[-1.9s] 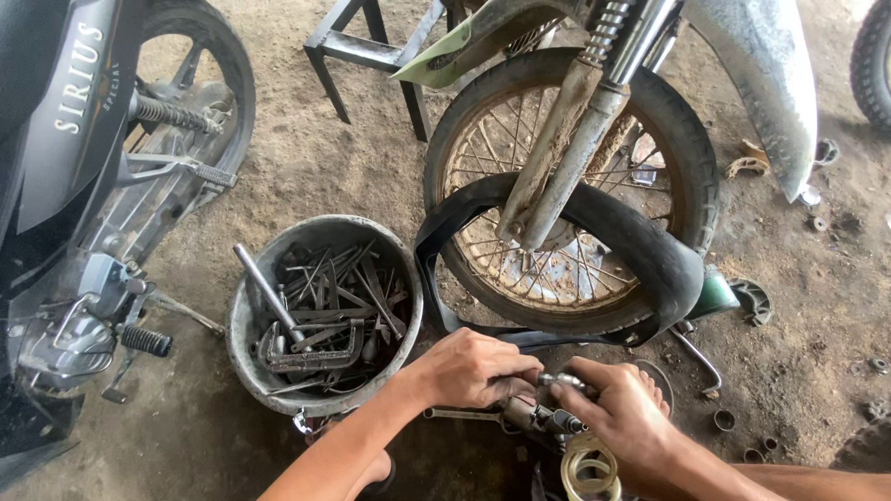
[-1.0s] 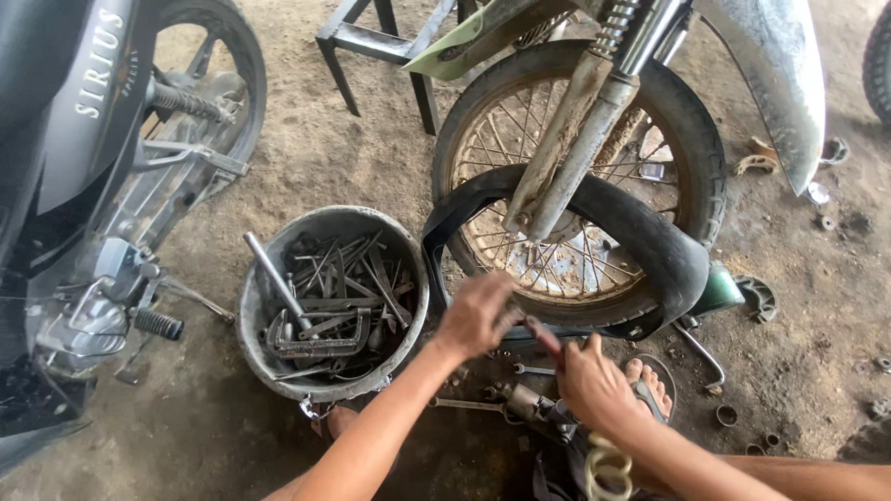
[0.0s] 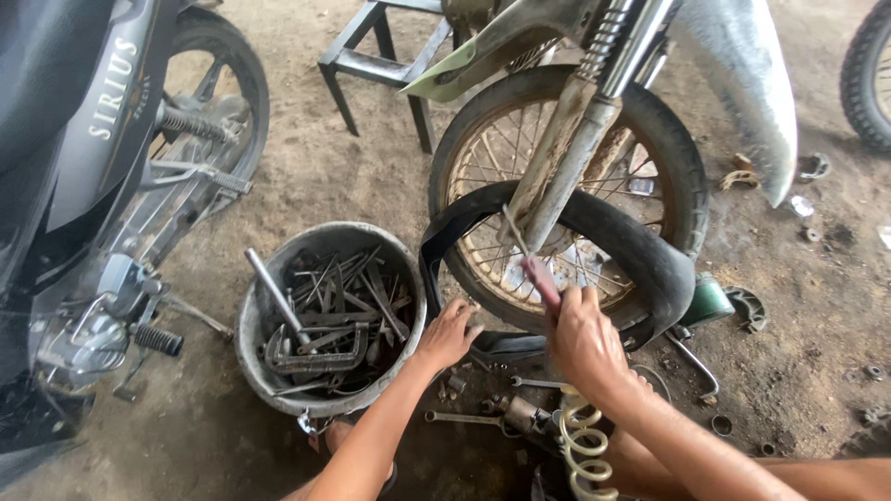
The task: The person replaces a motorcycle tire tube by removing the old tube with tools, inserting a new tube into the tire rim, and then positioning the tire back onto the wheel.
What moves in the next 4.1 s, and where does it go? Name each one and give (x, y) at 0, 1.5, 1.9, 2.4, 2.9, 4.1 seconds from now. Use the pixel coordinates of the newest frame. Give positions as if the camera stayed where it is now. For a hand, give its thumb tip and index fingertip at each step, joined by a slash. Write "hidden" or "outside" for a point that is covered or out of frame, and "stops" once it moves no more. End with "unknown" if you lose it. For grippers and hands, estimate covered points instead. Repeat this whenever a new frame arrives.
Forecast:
red air blow gun: (539, 278) (567, 317) (572, 322) (570, 318) (583, 317) (522, 284)
coiled yellowish air hose: (585, 445) (616, 442) (627, 440) (636, 439) (658, 442) (570, 419)
left hand: (482, 327)/(477, 314) (501, 316)/(505, 313) stops
right hand: (552, 311)/(563, 310) (572, 341)/(579, 351) (581, 350)/(596, 359) (568, 344)/(590, 357) (588, 340)/(609, 345) (514, 303)/(534, 315)

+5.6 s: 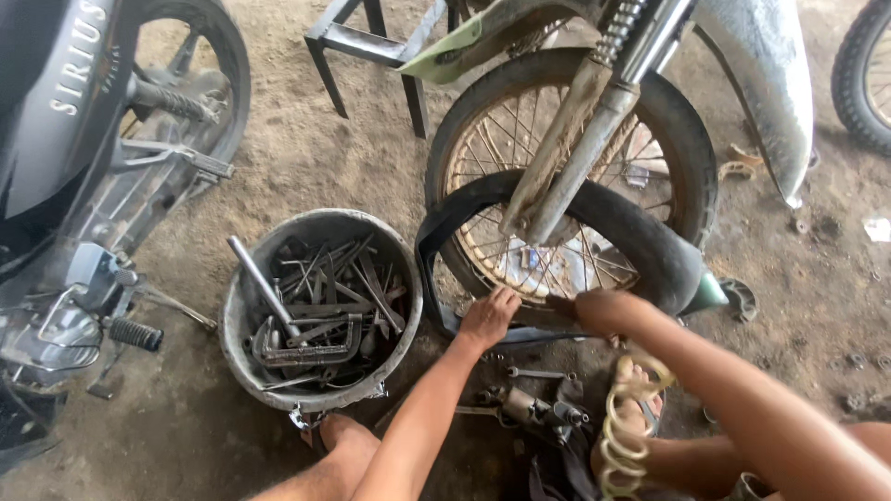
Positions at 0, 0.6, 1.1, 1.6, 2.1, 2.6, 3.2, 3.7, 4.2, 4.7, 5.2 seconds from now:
black rubber inner tube: (654, 253) (657, 253) (658, 249) (658, 247) (658, 255) (658, 255) (658, 255) (658, 255) (658, 255) (655, 264) (679, 248)
red air blow gun: (561, 306) (527, 343) (506, 337) (516, 337) (501, 431) (490, 398) (478, 417) (467, 457) (460, 479) stops
coiled yellowish air hose: (629, 424) (604, 471) (595, 456) (604, 470) outside outside outside outside outside hidden hidden
left hand: (507, 310)/(513, 308) (469, 355)/(475, 344) (468, 354)/(473, 346) (472, 345)/(471, 344) (456, 344)/(466, 338) (499, 378)/(494, 393) (475, 391)/(468, 417) (479, 436)/(464, 422) (485, 302)/(483, 288) (503, 273)/(491, 249) (522, 282)/(518, 272)
right hand: (584, 329)/(595, 330) (528, 367)/(540, 369) (521, 368)/(534, 364) (523, 360)/(538, 357) (534, 456)/(520, 424) (498, 408)/(520, 413) (511, 421)/(512, 425) (486, 490)/(500, 466) (703, 305)/(734, 320) (685, 303)/(686, 302) (686, 229)/(667, 242)

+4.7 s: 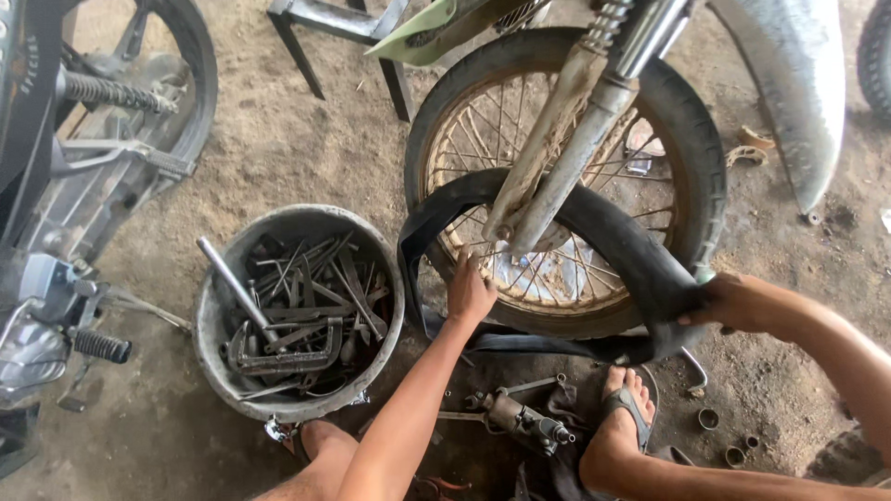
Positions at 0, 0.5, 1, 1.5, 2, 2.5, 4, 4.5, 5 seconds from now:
black rubber inner tube: (651, 276) (677, 274) (701, 265) (701, 268) (704, 256) (712, 259) (686, 229) (665, 249) (675, 248)
left hand: (489, 279)/(476, 252) (508, 290)/(504, 278) (506, 298)/(504, 284) (501, 282)/(483, 257) (572, 311)/(574, 291) (504, 292)/(510, 286) (443, 222)/(384, 189) (432, 321)/(421, 287) (416, 282)/(403, 246)
right hand: (684, 321)/(685, 317) (686, 255)/(664, 265) (699, 214)/(695, 236) (695, 205)/(669, 233) (694, 191)/(678, 220) (704, 197)/(680, 230) (698, 251)/(728, 244) (675, 272)/(697, 281) (689, 276)/(716, 298)

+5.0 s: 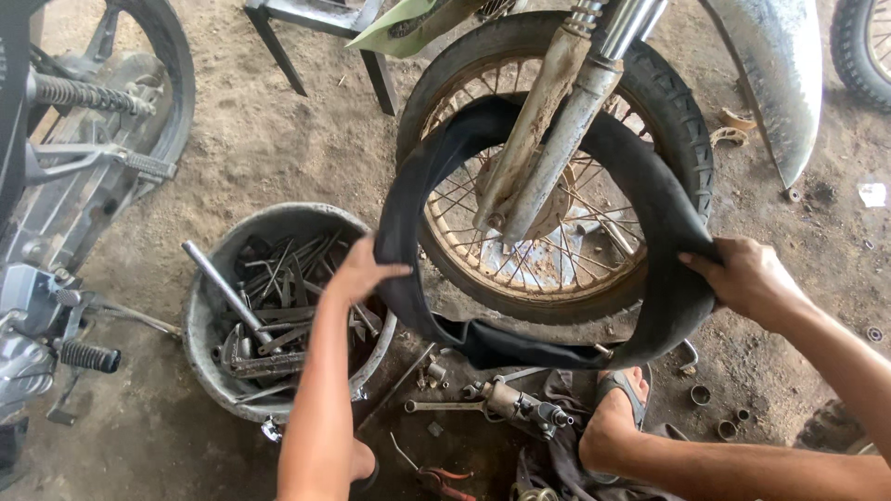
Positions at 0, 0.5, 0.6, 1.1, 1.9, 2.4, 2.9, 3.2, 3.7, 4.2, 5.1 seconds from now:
black rubber inner tube: (668, 230) (638, 235) (628, 230) (616, 221) (618, 254) (616, 264) (616, 268) (630, 269) (602, 249) (607, 251) (614, 260)
left hand: (413, 271)/(398, 236) (395, 177)/(383, 139) (402, 178)/(398, 132) (409, 165)/(411, 126) (419, 181)/(400, 168) (414, 276)/(410, 275) (450, 299)/(450, 300) (425, 294)/(424, 304) (442, 244)/(441, 243) (467, 291)/(471, 285) (464, 294)/(472, 285)
right hand: (682, 257)/(709, 278) (651, 350)/(649, 342) (638, 334)/(623, 326) (624, 296)/(633, 298) (636, 344)/(633, 349) (548, 376)/(553, 371) (496, 340)/(498, 318) (495, 344)/(496, 342) (501, 275)/(500, 273) (499, 269)/(496, 269) (494, 281)/(497, 282)

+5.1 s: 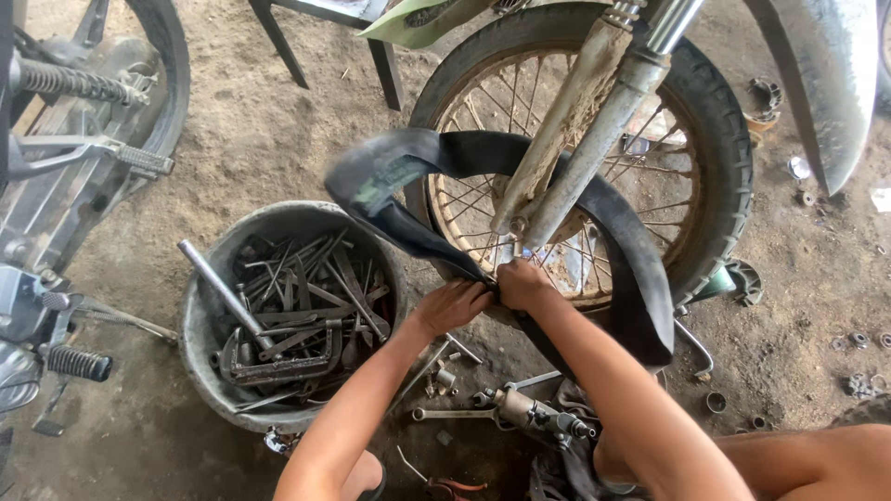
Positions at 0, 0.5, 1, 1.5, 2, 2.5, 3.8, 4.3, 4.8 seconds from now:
black rubber inner tube: (633, 264) (636, 261) (647, 260) (647, 263) (644, 262) (691, 237) (678, 233) stops
left hand: (478, 301)/(487, 292) (482, 301)/(484, 296) (488, 312)/(488, 307) (495, 311)/(497, 308) (492, 312)/(495, 311) (493, 312)/(496, 311) (486, 315)/(495, 311) (491, 313)/(496, 312) (491, 319)/(493, 320)
right hand: (505, 285)/(508, 286) (472, 266)/(478, 267) (458, 246)/(456, 241) (496, 296)/(497, 269) (607, 411)/(602, 355) (641, 305)/(634, 293) (532, 304)/(538, 311) (513, 302)/(516, 303) (464, 286)/(469, 261)

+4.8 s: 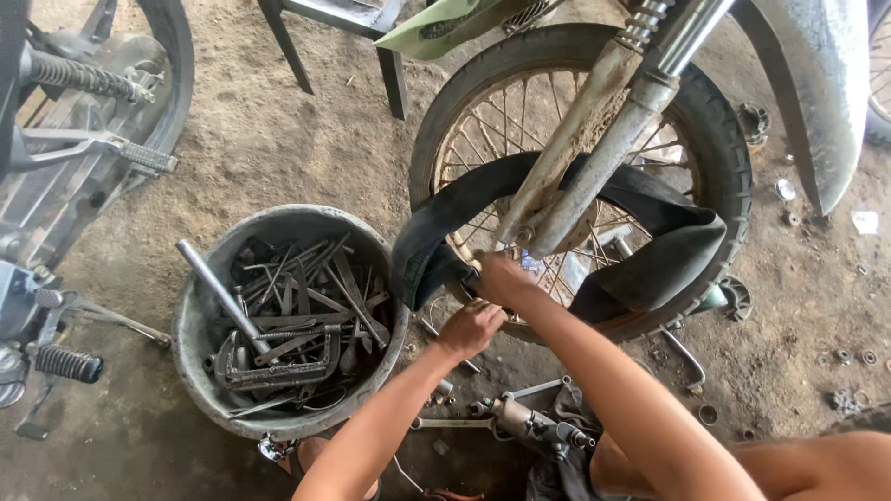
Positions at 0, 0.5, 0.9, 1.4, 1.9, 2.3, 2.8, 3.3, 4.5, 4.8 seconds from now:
black rubber inner tube: (678, 239) (685, 238) (682, 245) (672, 245) (663, 240) (642, 236) (648, 231) (648, 231) (660, 234) (673, 231)
left hand: (493, 325)/(496, 326) (497, 319)/(503, 316) (496, 313)/(499, 310) (494, 323)/(499, 313) (483, 318)/(495, 316) (483, 315)/(489, 317) (487, 322)/(501, 317) (488, 331)/(499, 319) (496, 330)/(509, 312) (492, 331)/(508, 313)
right hand: (468, 291)/(474, 267) (469, 261)/(463, 255) (468, 260)/(468, 248) (508, 311)/(523, 306) (507, 303)/(529, 301) (501, 304)/(523, 301) (522, 293)/(528, 301) (508, 307)/(528, 308) (525, 301)/(534, 297) (526, 307)/(539, 304)

